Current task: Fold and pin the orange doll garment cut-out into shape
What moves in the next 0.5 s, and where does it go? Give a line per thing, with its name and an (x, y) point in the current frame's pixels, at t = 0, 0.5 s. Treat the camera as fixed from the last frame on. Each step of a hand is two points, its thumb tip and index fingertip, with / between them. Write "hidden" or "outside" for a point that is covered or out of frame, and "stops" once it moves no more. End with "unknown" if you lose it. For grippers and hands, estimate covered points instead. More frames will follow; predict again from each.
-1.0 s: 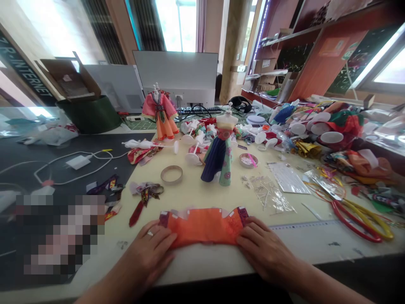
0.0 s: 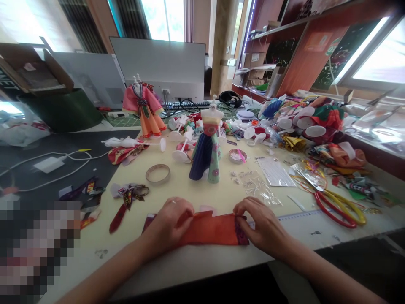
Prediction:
left hand: (189, 215)/(192, 218) (197, 213)/(206, 204)
right hand: (242, 217)/(240, 218) (246, 222)/(242, 207)

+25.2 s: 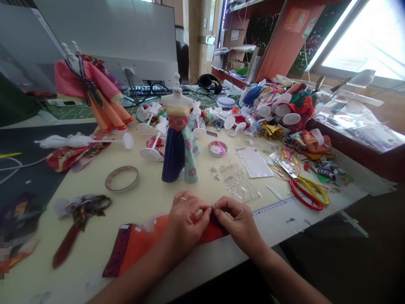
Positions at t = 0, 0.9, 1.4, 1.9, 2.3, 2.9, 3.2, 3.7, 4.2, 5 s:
left hand: (208, 206)/(212, 211) (202, 204)/(202, 209) (208, 210)/(209, 215) (209, 208)/(210, 213) (208, 203)/(209, 213) (202, 206)/(209, 201) (200, 202)/(205, 189) (198, 201)/(202, 187) (199, 200)/(201, 188) (205, 205)/(204, 183)
right hand: (215, 210)/(215, 216) (218, 203)/(221, 209) (227, 202)/(225, 194) (219, 213)/(214, 214) (229, 178)/(227, 180) (212, 226)/(204, 227) (203, 219)/(200, 219) (205, 218)/(204, 225) (222, 145)/(220, 149) (207, 205)/(205, 190)

